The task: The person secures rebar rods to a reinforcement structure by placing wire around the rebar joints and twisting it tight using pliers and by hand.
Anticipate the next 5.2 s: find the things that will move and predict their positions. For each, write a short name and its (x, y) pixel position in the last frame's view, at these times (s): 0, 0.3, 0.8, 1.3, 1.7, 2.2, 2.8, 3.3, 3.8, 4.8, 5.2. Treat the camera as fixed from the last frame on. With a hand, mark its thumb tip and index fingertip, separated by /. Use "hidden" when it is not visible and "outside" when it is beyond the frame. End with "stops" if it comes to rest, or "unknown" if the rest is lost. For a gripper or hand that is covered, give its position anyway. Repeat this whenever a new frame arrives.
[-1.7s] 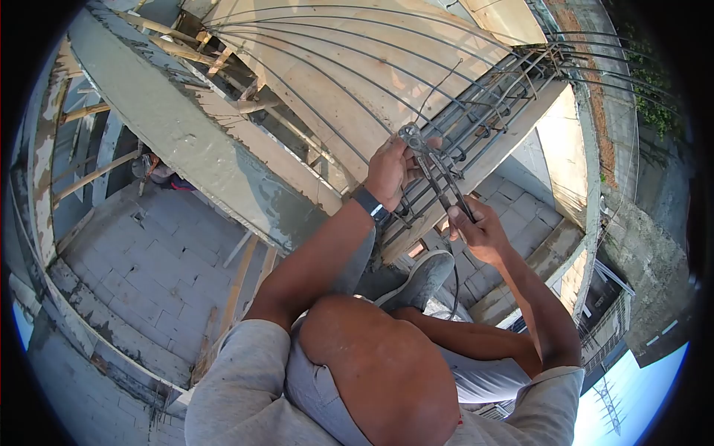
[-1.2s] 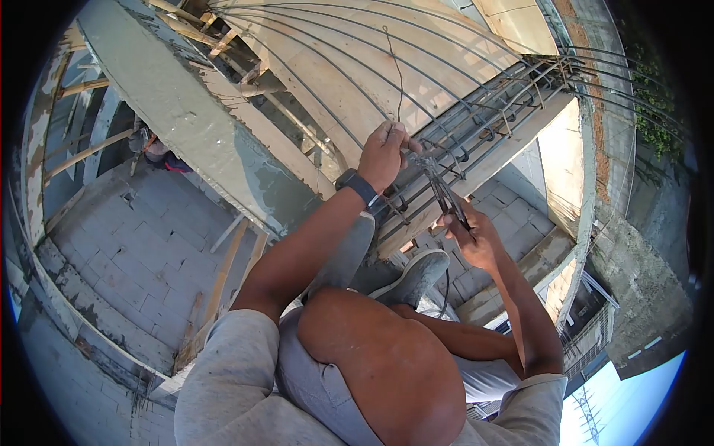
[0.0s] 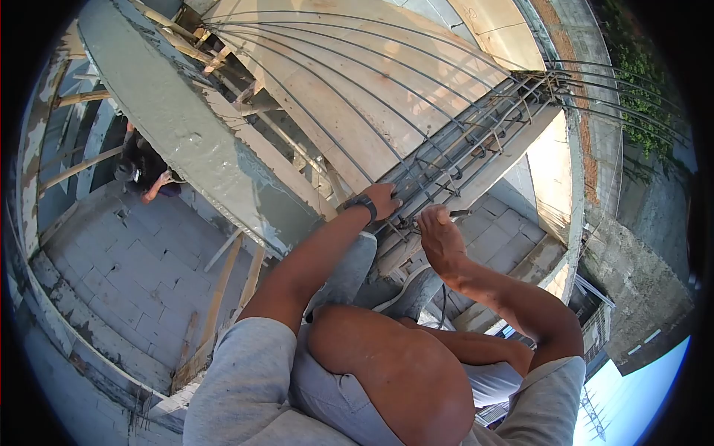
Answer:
metal tying pliers: (435, 219) (429, 213) (431, 215) (423, 210) (415, 210) (426, 222) (406, 232) (388, 230) (409, 233) (419, 243) (404, 228)
right hand: (436, 234)/(428, 216) (431, 234)/(430, 213) (439, 216)/(440, 208) (436, 212)/(436, 209) (432, 207)/(435, 207) (440, 226)/(448, 223) (427, 242)/(433, 251) (381, 233)/(384, 249) (416, 215)/(408, 223) (410, 249)/(416, 259) (420, 242)/(425, 243)

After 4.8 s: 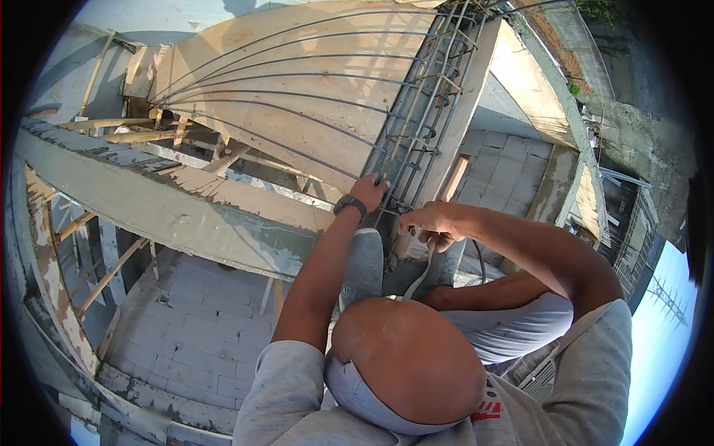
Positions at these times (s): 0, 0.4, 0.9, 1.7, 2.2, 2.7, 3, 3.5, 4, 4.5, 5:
metal tying pliers: (408, 221) (392, 211) (398, 212) (409, 223) (451, 170) (474, 125) (523, 162) (448, 220) (480, 215) (509, 183) (490, 169)
length of thin tie wire: (384, 161) (385, 161) (384, 162) (384, 159) (375, 138) (435, 123) (394, 112) (464, 185) (468, 203) (473, 179) (492, 209)
left hand: (388, 183)/(374, 175) (388, 183)/(375, 174) (388, 183)/(376, 174) (389, 182)/(375, 174) (387, 167)/(376, 171) (439, 168)/(439, 171) (391, 159)/(402, 163) (424, 219)/(437, 210) (439, 215)/(446, 214) (431, 178)/(448, 184) (461, 215)/(456, 215)
right hand: (401, 231)/(414, 236) (411, 218)/(418, 216) (395, 218)/(402, 227) (413, 227)/(400, 230) (463, 212)/(456, 203) (472, 165)/(468, 142) (486, 186)/(490, 171) (468, 219)/(466, 199) (506, 221)/(501, 203) (513, 195)/(516, 188) (487, 175)/(487, 167)

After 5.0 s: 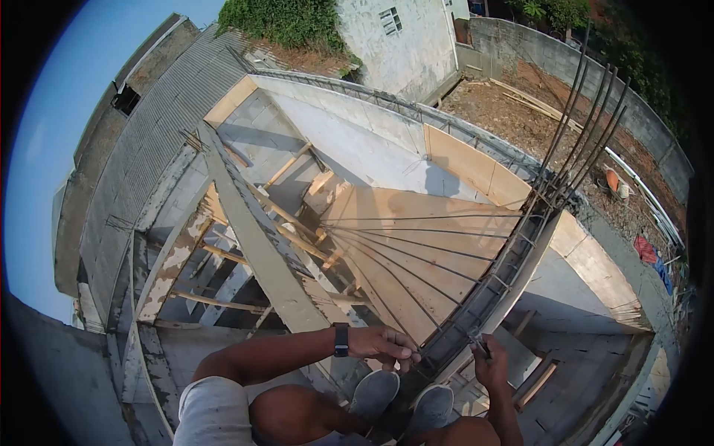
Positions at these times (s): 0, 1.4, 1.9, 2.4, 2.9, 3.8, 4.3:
metal tying pliers: (480, 345) (511, 345) (512, 340) (514, 339) (509, 344) (524, 335) (507, 337)
length of thin tie wire: (444, 361) (494, 323) (499, 325) (500, 324) (494, 328) (490, 359) (485, 324)
left hand: (408, 350)/(417, 357) (459, 309)/(475, 315) (463, 320)/(474, 325) (460, 321)/(472, 328) (462, 328)/(468, 337) (477, 347)/(479, 355) (473, 325)/(475, 330)
right hand: (476, 349)/(477, 343) (503, 346)/(506, 345) (507, 342)/(510, 338) (509, 341)/(513, 336) (504, 347)/(507, 340) (520, 333)/(522, 334) (497, 341)/(496, 344)

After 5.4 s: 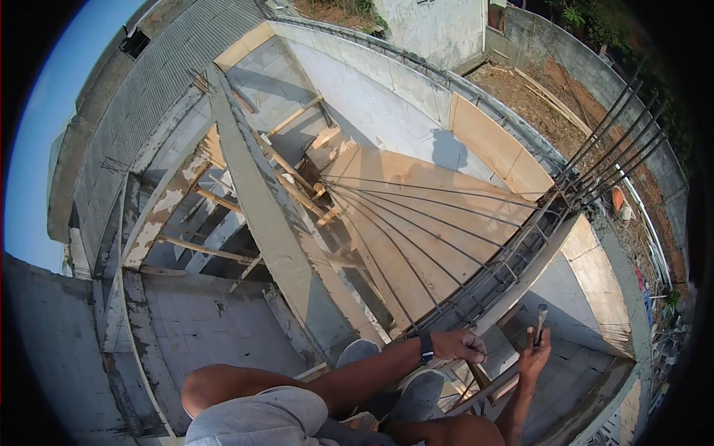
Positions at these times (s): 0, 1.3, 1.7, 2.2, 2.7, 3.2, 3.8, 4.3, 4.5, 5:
metal tying pliers: (539, 328) (538, 332) (527, 330) (526, 343) (523, 345) (530, 349) (520, 343) (514, 345) (513, 346) (495, 346)
length of thin tie wire: (490, 363) (490, 367) (496, 360) (488, 365) (505, 346) (504, 344) (489, 340) (495, 335) (495, 338) (483, 335)
left hand: (482, 357)/(482, 359) (481, 359)/(478, 364) (491, 341)/(493, 346) (479, 343)/(477, 348) (479, 350)/(479, 353) (477, 347)/(476, 351) (466, 334)/(466, 339) (472, 319)/(473, 318) (475, 317)/(471, 313) (469, 312)/(467, 316)
right hand: (534, 328)/(534, 332) (537, 342)/(540, 333) (520, 334)/(521, 338) (518, 347)/(521, 347) (519, 353)/(523, 351) (530, 353)/(530, 351) (520, 341)/(519, 344) (501, 341)/(501, 346) (501, 342)/(500, 347) (483, 340)/(483, 341)

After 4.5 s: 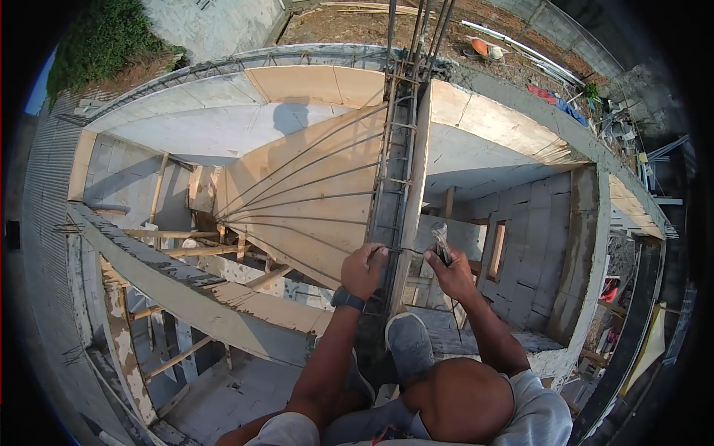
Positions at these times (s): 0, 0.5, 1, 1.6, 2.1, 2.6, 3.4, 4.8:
metal tying pliers: (443, 249) (424, 262) (436, 258) (424, 260) (426, 258) (441, 252) (429, 261) (396, 267)
length of thin tie wire: (419, 254) (406, 260) (415, 258) (406, 265) (408, 263) (417, 257) (415, 262) (413, 297)
left hand: (384, 251)/(380, 248) (377, 249)/(380, 253) (372, 251)/(383, 247) (368, 257)/(378, 245) (364, 250)/(380, 251) (379, 253)/(391, 257) (381, 251)/(394, 245) (386, 275)/(378, 268)
right hand: (427, 255)/(431, 258) (407, 266)/(410, 265) (419, 262)/(420, 266) (407, 269)/(410, 270) (410, 269)/(414, 272) (426, 260)/(430, 261) (413, 269)/(417, 271) (401, 276)/(407, 267)

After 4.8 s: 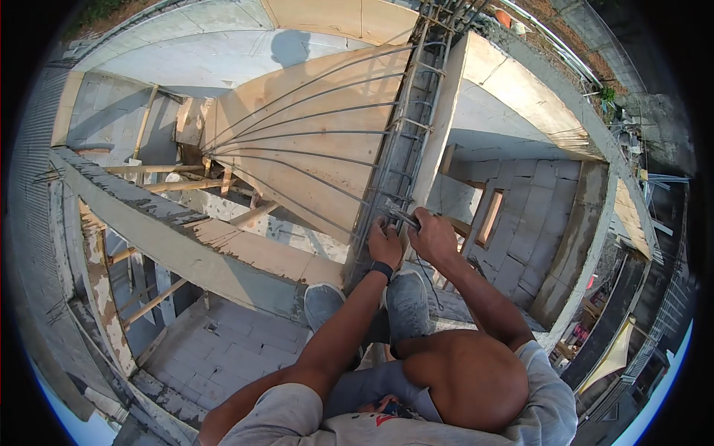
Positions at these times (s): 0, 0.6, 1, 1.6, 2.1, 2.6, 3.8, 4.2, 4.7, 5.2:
metal tying pliers: (407, 219) (394, 206) (393, 206) (393, 205) (389, 199) (416, 208) (412, 201) (406, 200) (402, 205) (409, 220)
length of thin tie wire: (418, 254) (415, 238) (415, 238) (413, 235) (410, 230) (410, 218) (402, 214) (398, 212) (395, 211) (399, 228)
left hand: (391, 225)/(381, 216) (391, 221)/(385, 215) (397, 220)/(390, 216) (388, 221)/(392, 216) (392, 221)/(397, 219) (393, 223)/(390, 221) (394, 215)/(398, 223) (400, 214)/(400, 215) (402, 215)/(403, 221) (401, 225)/(398, 225)
right hand: (412, 230)/(419, 220) (403, 217)/(407, 210) (400, 216)/(404, 210) (402, 215)/(406, 208) (390, 212)/(397, 209) (399, 201)/(399, 205) (394, 195)/(396, 196) (387, 193)/(390, 195) (384, 196)/(388, 197) (393, 223)/(394, 220)

